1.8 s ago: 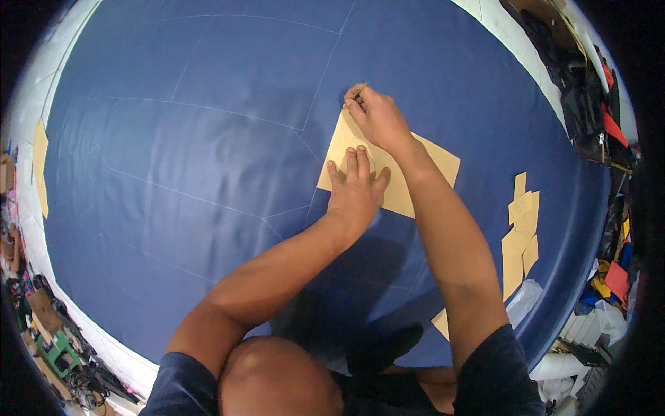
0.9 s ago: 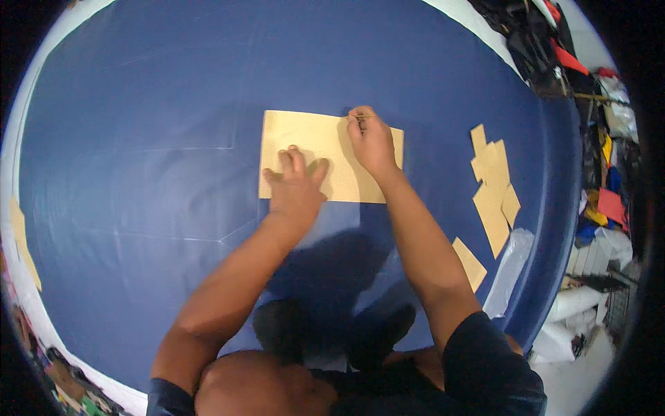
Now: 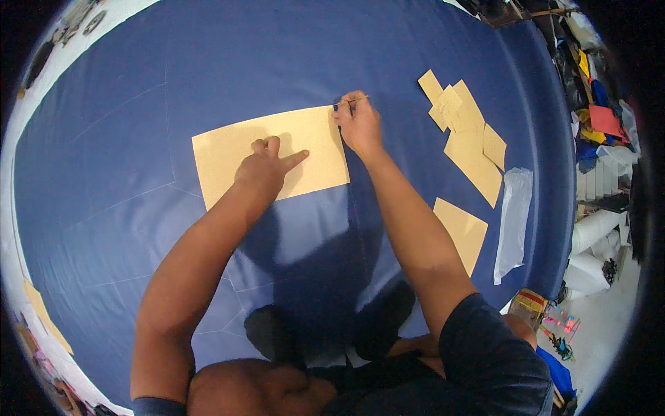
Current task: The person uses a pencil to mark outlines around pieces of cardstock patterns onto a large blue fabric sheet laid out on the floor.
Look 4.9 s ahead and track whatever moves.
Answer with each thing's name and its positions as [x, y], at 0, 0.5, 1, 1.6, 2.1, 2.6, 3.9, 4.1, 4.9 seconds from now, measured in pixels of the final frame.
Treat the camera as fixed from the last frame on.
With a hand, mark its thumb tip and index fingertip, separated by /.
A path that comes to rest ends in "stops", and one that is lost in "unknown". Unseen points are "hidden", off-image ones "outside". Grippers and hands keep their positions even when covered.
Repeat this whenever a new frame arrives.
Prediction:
large rectangular tan cardstock pattern: [272, 155] [272, 155] [272, 155] [282, 92] [267, 77] stops
thin yellow pencil: [352, 100] [344, 135] [355, 167] [318, 122] [363, 92] [477, 185] hidden hidden [325, 28]
left hand: [272, 172]/[304, 150] [267, 179]/[307, 148] [264, 183]/[302, 150] [164, 182]/[149, 176] [162, 183]/[146, 177] [164, 188]/[148, 181] [261, 214]/[236, 220] [300, 164]/[258, 177] [293, 162]/[266, 164]
right hand: [341, 102]/[343, 102] [343, 145]/[344, 136] [351, 176]/[351, 168] [306, 116]/[313, 98] [353, 105]/[349, 85] [462, 183]/[464, 173] [357, 83]/[348, 71] [358, 69]/[352, 58] [336, 41]/[314, 35]

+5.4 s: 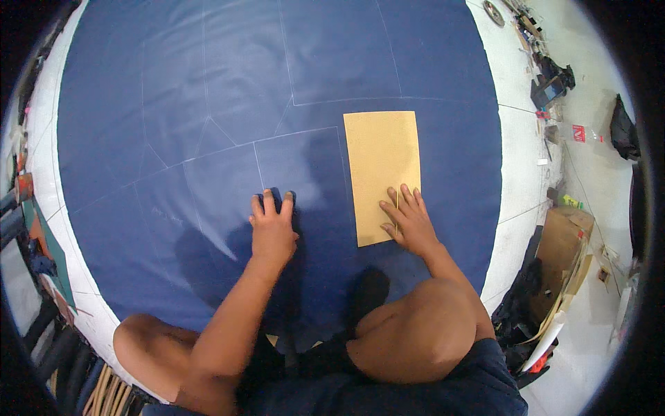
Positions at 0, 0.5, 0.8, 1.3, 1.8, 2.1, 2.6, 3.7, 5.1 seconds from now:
thin yellow pencil: [398, 212] [394, 221] [411, 217] [421, 219] [421, 218] [421, 219] [421, 218] [419, 218] [355, 114]
left hand: [294, 236]/[287, 194] [348, 193]/[345, 142] [346, 197]/[343, 142] [346, 193]/[344, 139] [346, 190]/[344, 137] [344, 191]/[345, 137] [345, 192]/[344, 139] [350, 192]/[371, 149] [367, 207]/[377, 164]
right hand: [385, 226]/[383, 203] [381, 233]/[381, 212] [393, 228]/[400, 207] [403, 225]/[411, 209] [403, 223]/[412, 207] [402, 224]/[411, 208] [402, 224]/[411, 207] [399, 226]/[407, 209] [348, 120]/[346, 115]

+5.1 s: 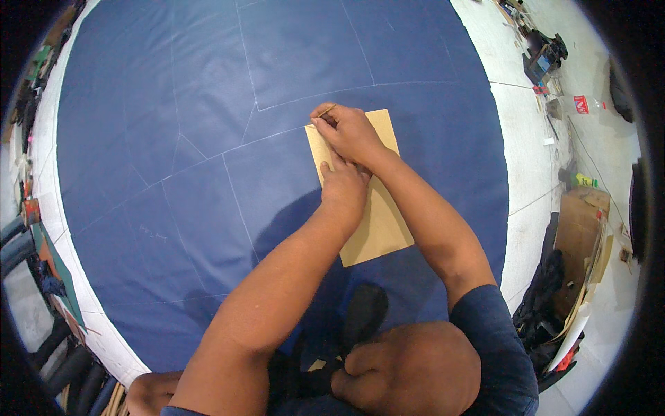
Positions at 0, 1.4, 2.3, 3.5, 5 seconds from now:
thin yellow pencil: [324, 113] [398, 129] [419, 253] [364, 270] [360, 269]
left hand: [353, 213]/[360, 165] [348, 216]/[376, 155] stops
right hand: [316, 121]/[316, 116] [395, 129]/[397, 125] [413, 250]/[417, 243] [357, 273]/[360, 264] [352, 270]/[356, 266]

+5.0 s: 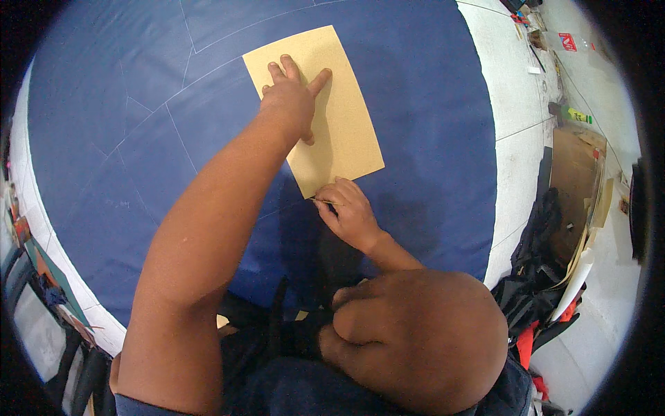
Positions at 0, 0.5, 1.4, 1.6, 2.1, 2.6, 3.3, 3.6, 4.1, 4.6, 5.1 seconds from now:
large rectangular tan cardstock pattern: [314, 109] [314, 109] [314, 109] [314, 109] [309, 110] [431, 101] [444, 106] [444, 107] [424, 99] [394, 83] [394, 79]
thin yellow pencil: [326, 202] [335, 196] [392, 173] [351, 187] [400, 172] [437, 162] [441, 165] [442, 169] [435, 159] [419, 149] [419, 148]
left hand: [303, 140]/[328, 70] [301, 140]/[327, 71] [298, 143]/[324, 73] [303, 138]/[332, 66] [302, 142]/[314, 75] [148, 207]/[130, 212] [216, 177]/[187, 165] [267, 172]/[241, 146] [349, 125]/[337, 91] [363, 90]/[348, 50] [361, 90]/[344, 48]
right hand: [318, 204]/[321, 198] [328, 199]/[331, 192] [386, 171]/[389, 168] [351, 189]/[353, 183] [324, 179]/[326, 161] [431, 152]/[440, 139] [438, 155]/[448, 143] [434, 158]/[450, 146] [414, 156]/[435, 141] [396, 157]/[413, 138] [397, 155]/[412, 136]

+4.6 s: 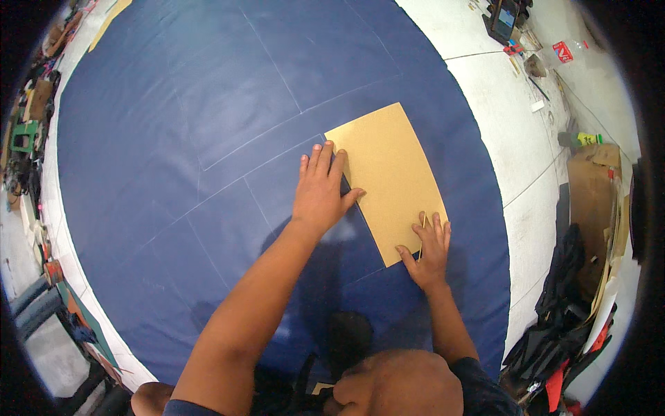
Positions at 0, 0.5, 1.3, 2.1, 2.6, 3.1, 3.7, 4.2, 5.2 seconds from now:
thin yellow pencil: [422, 237] [422, 235] [425, 235] [424, 239] [427, 240] [463, 168] [341, 119] [373, 107] [410, 107]
left hand: [361, 191]/[341, 151] [358, 190]/[338, 150] [364, 206]/[337, 148] [363, 211]/[357, 153] [368, 210]/[368, 153] [366, 206]/[374, 152] [365, 207]/[370, 162] [365, 201]/[376, 150] [366, 204]/[391, 157]
right hand: [400, 248]/[415, 227] [401, 246]/[415, 224] [401, 246]/[417, 224] [398, 251]/[417, 227] [401, 251]/[419, 228] [454, 164]/[449, 153] [334, 124]/[335, 125] [366, 110]/[367, 107] [409, 107]/[411, 106]

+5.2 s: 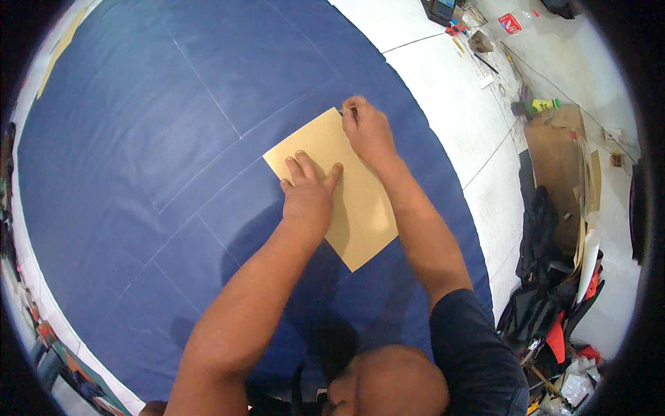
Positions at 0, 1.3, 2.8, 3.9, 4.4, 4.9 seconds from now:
large rectangular tan cardstock pattern: [340, 187] [340, 187] [200, 231] [181, 296] [184, 300] [188, 300]
thin yellow pencil: [348, 110] [420, 231] [313, 323] stops
left hand: [319, 216]/[336, 164] [339, 227]/[332, 163] [195, 287]/[168, 253] [176, 333]/[144, 317] [173, 332]/[149, 324] [179, 333]/[156, 324]
right hand: [347, 111]/[349, 108] [414, 226]/[413, 228] [305, 328]/[301, 321] [308, 330]/[301, 324] stops

